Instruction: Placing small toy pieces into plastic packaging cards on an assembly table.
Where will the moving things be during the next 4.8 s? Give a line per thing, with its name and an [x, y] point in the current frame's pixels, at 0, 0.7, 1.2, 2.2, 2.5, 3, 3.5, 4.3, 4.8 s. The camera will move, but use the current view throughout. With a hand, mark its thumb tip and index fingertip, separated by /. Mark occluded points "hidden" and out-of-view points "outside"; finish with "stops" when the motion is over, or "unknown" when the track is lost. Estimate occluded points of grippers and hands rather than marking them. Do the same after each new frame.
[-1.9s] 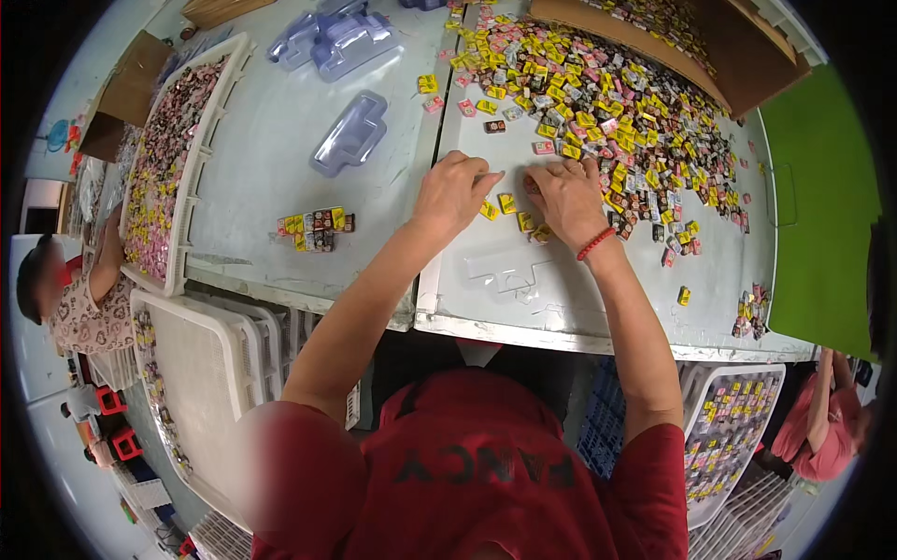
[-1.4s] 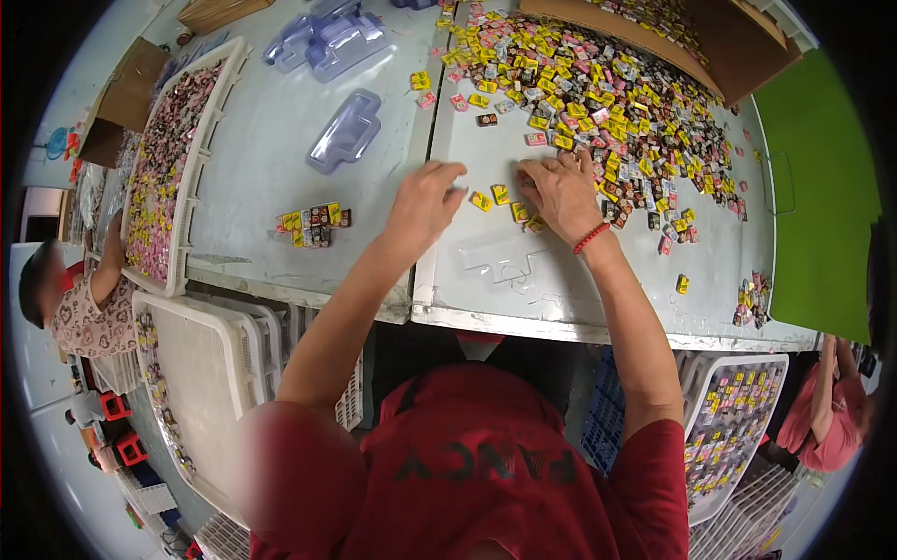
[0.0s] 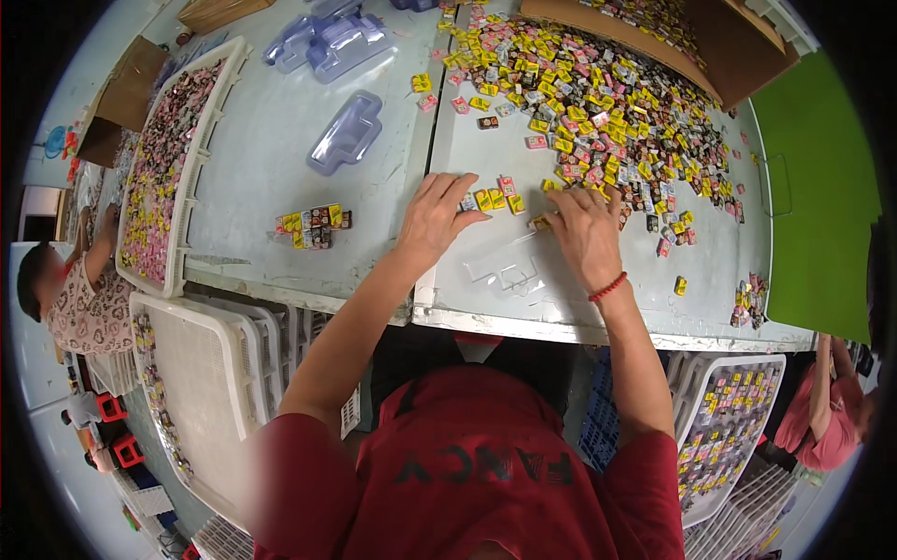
small brown toy piece: [488, 122] [488, 122] [488, 122] [484, 118] [465, 159] [458, 212] [458, 212] hidden hidden
small pink toy piece: [507, 185] [507, 185] [507, 185] [507, 185] [507, 185] [507, 185] [476, 167] [437, 228] [469, 216]
small yellow toy piece: [482, 200] [502, 210] [499, 209] [491, 206] stops
small black toy piece: hidden hidden hidden [573, 196] [557, 199] [535, 197] stops
left hand: [478, 216]/[470, 178] [514, 223]/[519, 197] [523, 218]/[531, 194] [500, 131]/[495, 119] [472, 169]/[470, 156] [467, 200]/[467, 183] [470, 178]/[476, 165] [447, 240]/[439, 221] [478, 232]/[467, 205]
right hand: [552, 213]/[553, 195] [576, 224]/[577, 210] [573, 199]/[577, 179] [574, 201]/[577, 182] [557, 208]/[555, 186] [540, 208]/[533, 182] [544, 207]/[534, 178] [467, 219]/[458, 206] [560, 199]/[561, 182]

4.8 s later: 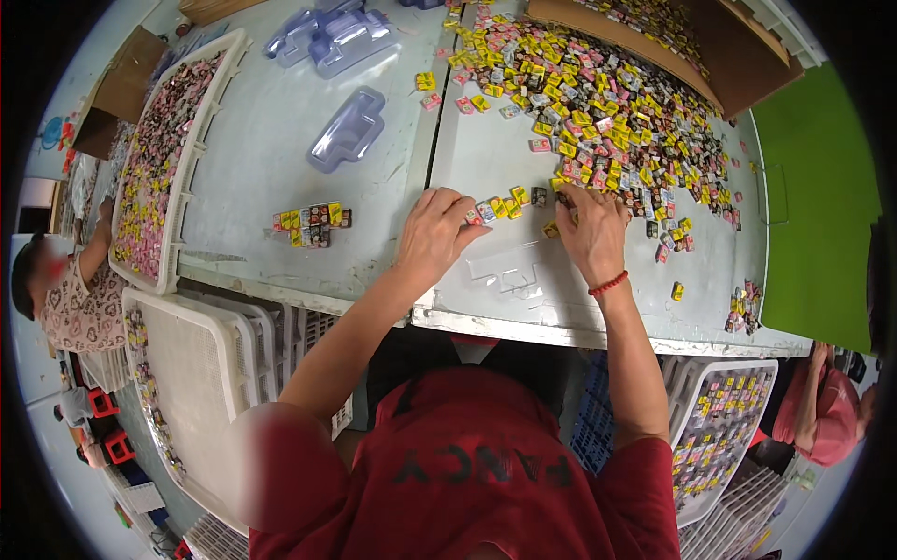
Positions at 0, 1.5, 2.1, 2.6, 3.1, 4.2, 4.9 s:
small silver toy piece: [485, 211] [484, 215] [480, 213] [477, 211] [477, 204] hidden [492, 263]
small yellow toy piece: [498, 207] [495, 208] [507, 206] [489, 207] [490, 201] [511, 273] [507, 268]
small yellow toy piece: [512, 207] [512, 207] [520, 202] [503, 205] [501, 199] [521, 268] [519, 263]
small yellow toy piece: [520, 196] [520, 196] [520, 196] [520, 196] [516, 203] [524, 285] [524, 285]
small black toy piece: [538, 196] [530, 210] [535, 202] [529, 204] [526, 202] [534, 261] [533, 260]
small brown toy piece: [563, 199] [540, 212] [541, 208] [541, 205] hidden hidden hidden
left hand: [479, 233]/[469, 206] [486, 236]/[481, 198] [514, 225]/[521, 184] [478, 235]/[472, 187] [484, 220]/[487, 191] [498, 280]/[499, 272] [482, 274]/[480, 266]
right hand: [562, 203]/[563, 186] [538, 224]/[535, 186] [545, 217]/[539, 189] [541, 221]/[535, 182] [523, 213]/[509, 185] [534, 265]/[535, 249] [540, 260]/[542, 249]

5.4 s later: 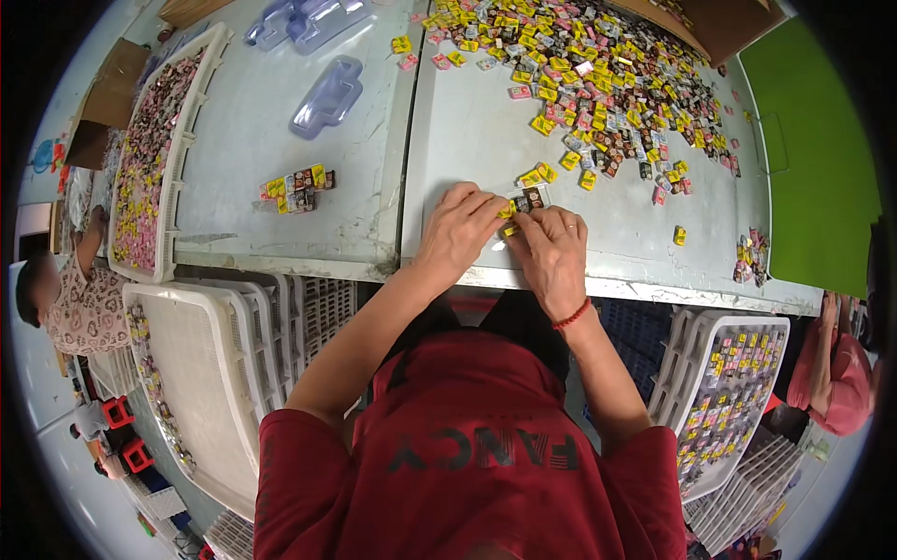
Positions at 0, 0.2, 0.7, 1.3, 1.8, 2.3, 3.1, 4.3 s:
small yellow toy piece: [510, 230] [512, 230] [552, 202] [560, 204] [557, 194] [543, 193] hidden [545, 207]
left hand: [497, 227]/[503, 206] [496, 218]/[501, 195] [505, 219]/[497, 198] [499, 221]/[498, 201] [529, 219]/[532, 202] [528, 213]/[528, 201] [509, 194]/[527, 179] [530, 127]/[529, 115]
right hand: [515, 235]/[519, 216] [518, 234]/[523, 218] [558, 208]/[560, 196] [565, 207]/[568, 193] [561, 200]/[564, 187] [552, 191]/[555, 186] [534, 208]/[533, 193] [564, 133]/[568, 118]

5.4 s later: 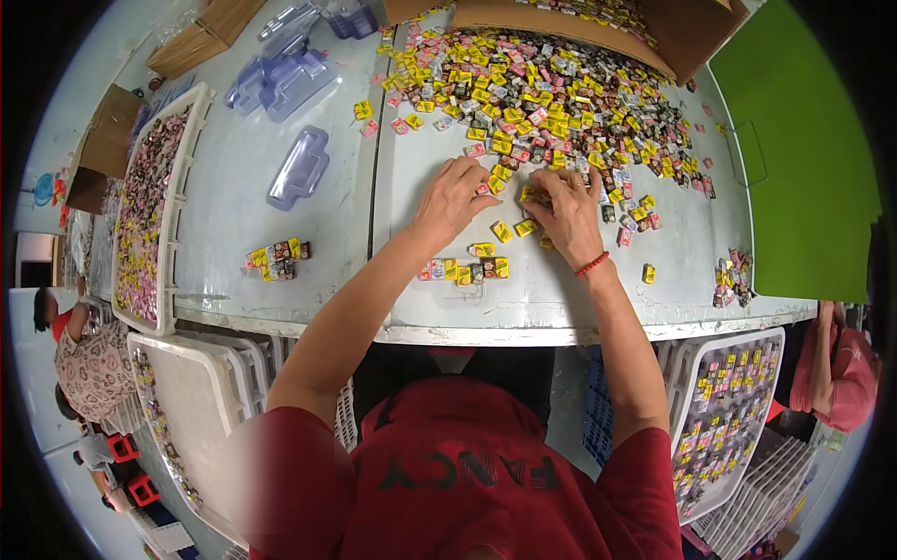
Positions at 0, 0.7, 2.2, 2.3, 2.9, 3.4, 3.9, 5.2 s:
left hand: [491, 200]/[484, 177] [490, 192]/[488, 183] [464, 292]/[465, 280] [465, 290]/[465, 279] [465, 294]/[467, 282] [446, 308]/[448, 290] [459, 302]/[461, 281] [426, 279]/[416, 250]
right hand: [528, 202]/[533, 175] [518, 167]/[523, 162] [482, 293]/[483, 282] [483, 293]/[481, 281] [491, 305]/[482, 278] [487, 303]/[482, 277] [487, 301]/[483, 278] [530, 263]/[534, 251]

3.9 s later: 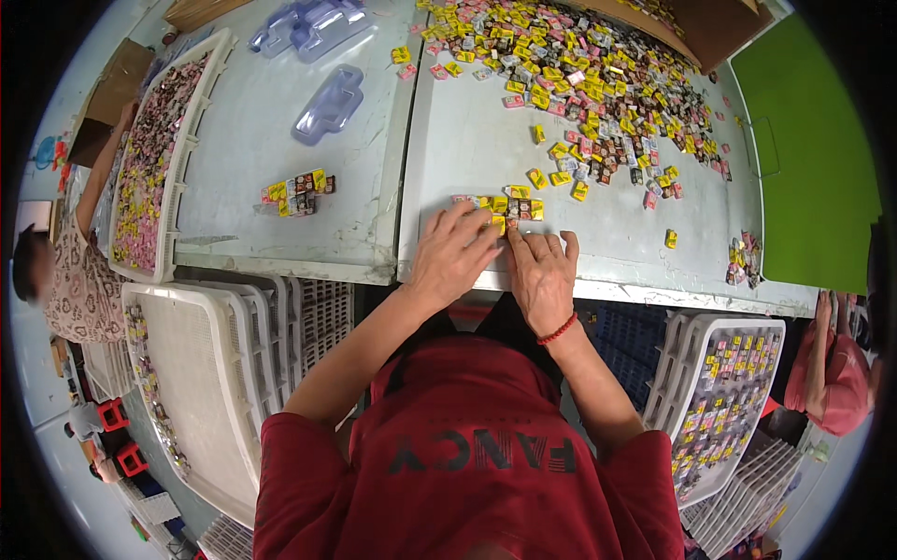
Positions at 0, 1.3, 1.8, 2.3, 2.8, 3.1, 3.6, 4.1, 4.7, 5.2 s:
clear plastic blister tray: [502, 213] [495, 211] [500, 216] [307, 188] [293, 191] stops
clear plastic blister tray: hidden hidden hidden hidden hidden hidden [341, 104] [343, 107] [314, 96] [501, 223]
small pink toy piece: [461, 202] [456, 200] [462, 203] [275, 190] hidden hidden hidden hidden hidden hidden
small silver toy piece: hidden [471, 202] [485, 203] [300, 182] hidden hidden hidden hidden hidden hidden
small yellow toy piece: hidden [484, 203] [495, 206] [307, 181] hidden hidden hidden hidden hidden hidden
small yellow toy piece: [499, 204] [494, 204] [498, 210] [302, 183] hidden hidden hidden hidden hidden hidden
small yellow toy piece: [537, 210] [537, 209] [545, 215] [366, 169] [337, 176] hidden hidden hidden hidden hidden
small black toy piece: [513, 206] [509, 206] [507, 214] [311, 181] hidden hidden hidden hidden hidden hidden
small brown toy piece: [526, 209] [523, 206] [525, 215] [332, 177] hidden hidden hidden hidden hidden hidden
left hand: [487, 250]/[492, 227] [457, 221]/[448, 191] [458, 204]/[454, 192] [278, 191]/[281, 183] [276, 168]/[266, 162] [354, 126]/[342, 115] [351, 118]/[338, 122] [341, 119]/[339, 118] [312, 82]/[315, 87] [509, 256]/[510, 245]
right hand: [515, 250]/[513, 226] [559, 217]/[562, 206] [560, 219]/[560, 205] [379, 170]/[380, 153] [364, 180]/[368, 165] [408, 227]/[408, 212] [424, 199]/[421, 187] [400, 65]/[413, 41] [495, 99]/[507, 70] [570, 227]/[568, 212]

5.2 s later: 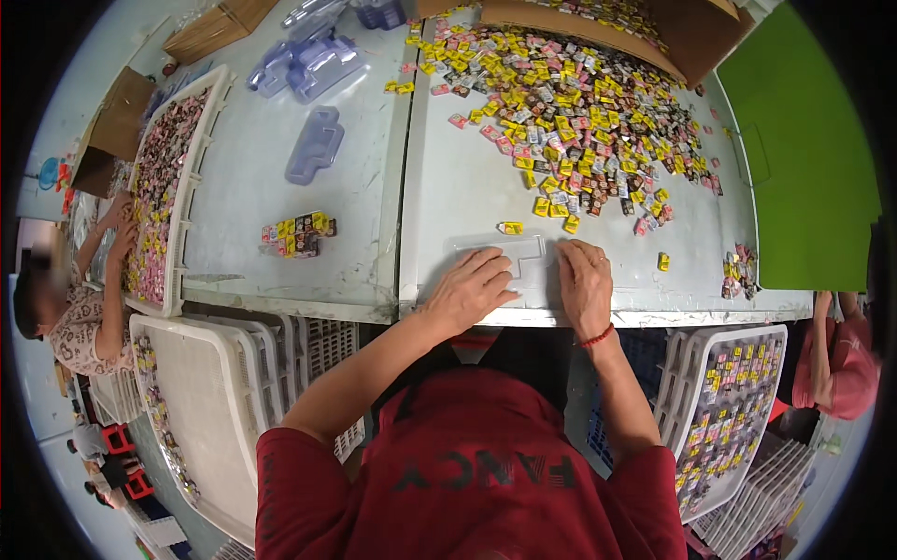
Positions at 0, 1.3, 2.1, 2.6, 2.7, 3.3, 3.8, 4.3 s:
left hand: [506, 290]/[506, 280] [521, 195]/[528, 182] [533, 227]/[545, 204] [542, 234]/[557, 206] [537, 230]/[554, 204] [556, 229]/[567, 202] [536, 227]/[546, 194] [547, 227]/[556, 191]
right hand: [564, 258]/[561, 244] [571, 223]/[572, 208] [570, 236]/[578, 221] [590, 219]/[594, 203] [590, 223]/[594, 207] [577, 220]/[582, 195] [581, 229]/[583, 205] [578, 226]/[581, 202]

